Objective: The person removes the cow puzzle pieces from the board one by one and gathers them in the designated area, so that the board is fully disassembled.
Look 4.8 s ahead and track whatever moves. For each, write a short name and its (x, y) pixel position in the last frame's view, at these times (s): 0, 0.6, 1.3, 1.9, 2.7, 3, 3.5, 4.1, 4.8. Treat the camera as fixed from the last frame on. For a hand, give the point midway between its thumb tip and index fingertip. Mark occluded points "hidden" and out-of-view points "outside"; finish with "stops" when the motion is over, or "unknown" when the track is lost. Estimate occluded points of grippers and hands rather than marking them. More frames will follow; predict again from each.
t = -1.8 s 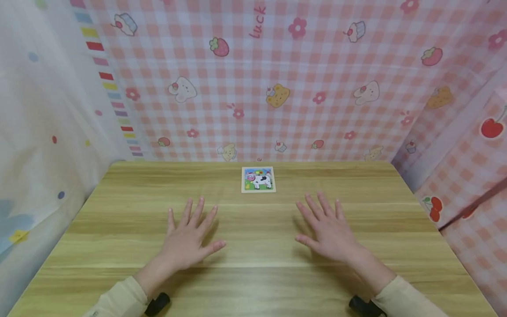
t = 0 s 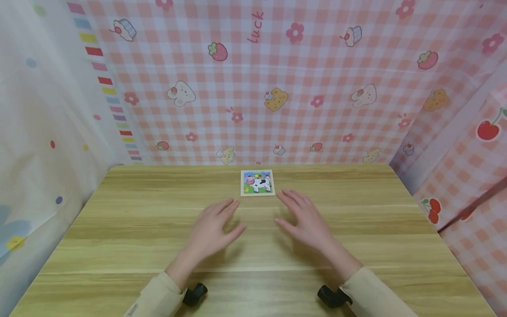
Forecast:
wooden cow puzzle board: (257, 183) (257, 183) (258, 183) (259, 186) (261, 206) (262, 215) (265, 222) (265, 226) (266, 227)
left hand: (242, 210) (250, 196) (251, 191) (251, 197) (251, 219) (253, 228) (255, 239) (252, 231) (253, 232)
right hand: (275, 204) (275, 190) (273, 182) (274, 182) (269, 189) (267, 194) (262, 203) (256, 210) (252, 213)

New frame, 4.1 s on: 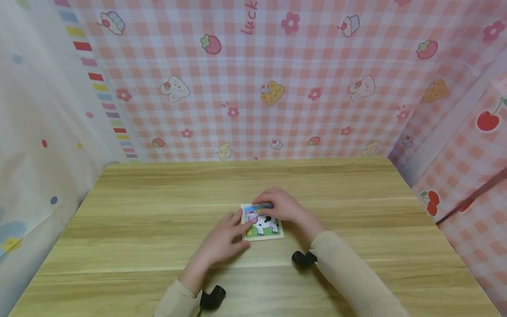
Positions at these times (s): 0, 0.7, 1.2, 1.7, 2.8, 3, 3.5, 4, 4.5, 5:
blue and pink corner puzzle piece: (250, 211) (250, 211) (250, 213) (251, 213) (251, 212) (251, 212) (252, 211) (259, 211) (280, 210) (300, 207)
right hand: (254, 206) (250, 209) (248, 209) (248, 210) (248, 209) (248, 207) (250, 206) (258, 206) (278, 204) (296, 200)

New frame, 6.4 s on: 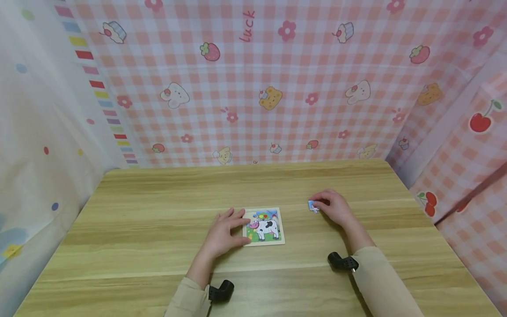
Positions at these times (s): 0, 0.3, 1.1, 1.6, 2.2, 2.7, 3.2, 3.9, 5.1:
right hand: (308, 199) (308, 199) (310, 194) (297, 194) (275, 205) (262, 211) (256, 214) stops

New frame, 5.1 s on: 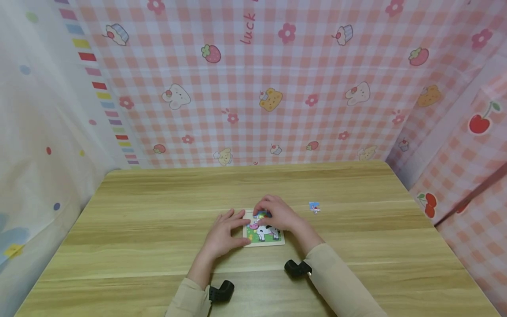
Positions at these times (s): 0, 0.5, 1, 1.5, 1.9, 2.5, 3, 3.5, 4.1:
blue and yellow edge puzzle piece: (261, 215) (261, 214) (261, 214) (262, 214) (263, 213) (288, 212) (315, 209) (329, 207) (326, 206)
right hand: (254, 216) (256, 211) (258, 211) (257, 210) (260, 209) (283, 207) (308, 204) (323, 202) (322, 201)

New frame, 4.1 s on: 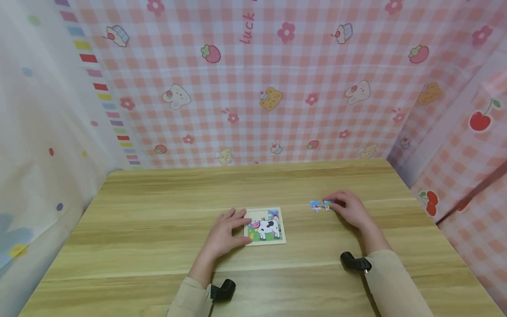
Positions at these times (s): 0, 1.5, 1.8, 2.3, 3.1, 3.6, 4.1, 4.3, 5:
right hand: (323, 200) (330, 196) (330, 198) (321, 200) (281, 207) (273, 209) (268, 214) stops

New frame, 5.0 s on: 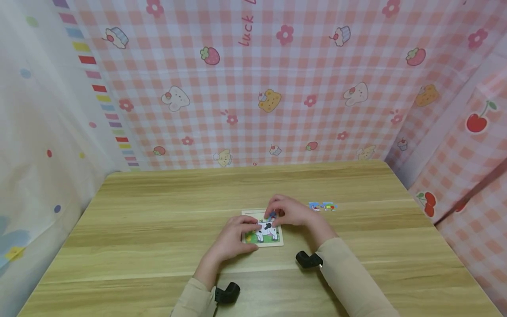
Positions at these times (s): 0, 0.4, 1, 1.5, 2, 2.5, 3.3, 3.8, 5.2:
blue and white corner puzzle piece: (273, 216) (273, 215) (273, 215) (272, 215) (273, 214) (272, 214) (288, 213) (309, 214) (343, 207)
right hand: (267, 219) (267, 218) (267, 218) (267, 217) (267, 215) (268, 212) (283, 207) (304, 207) (337, 200)

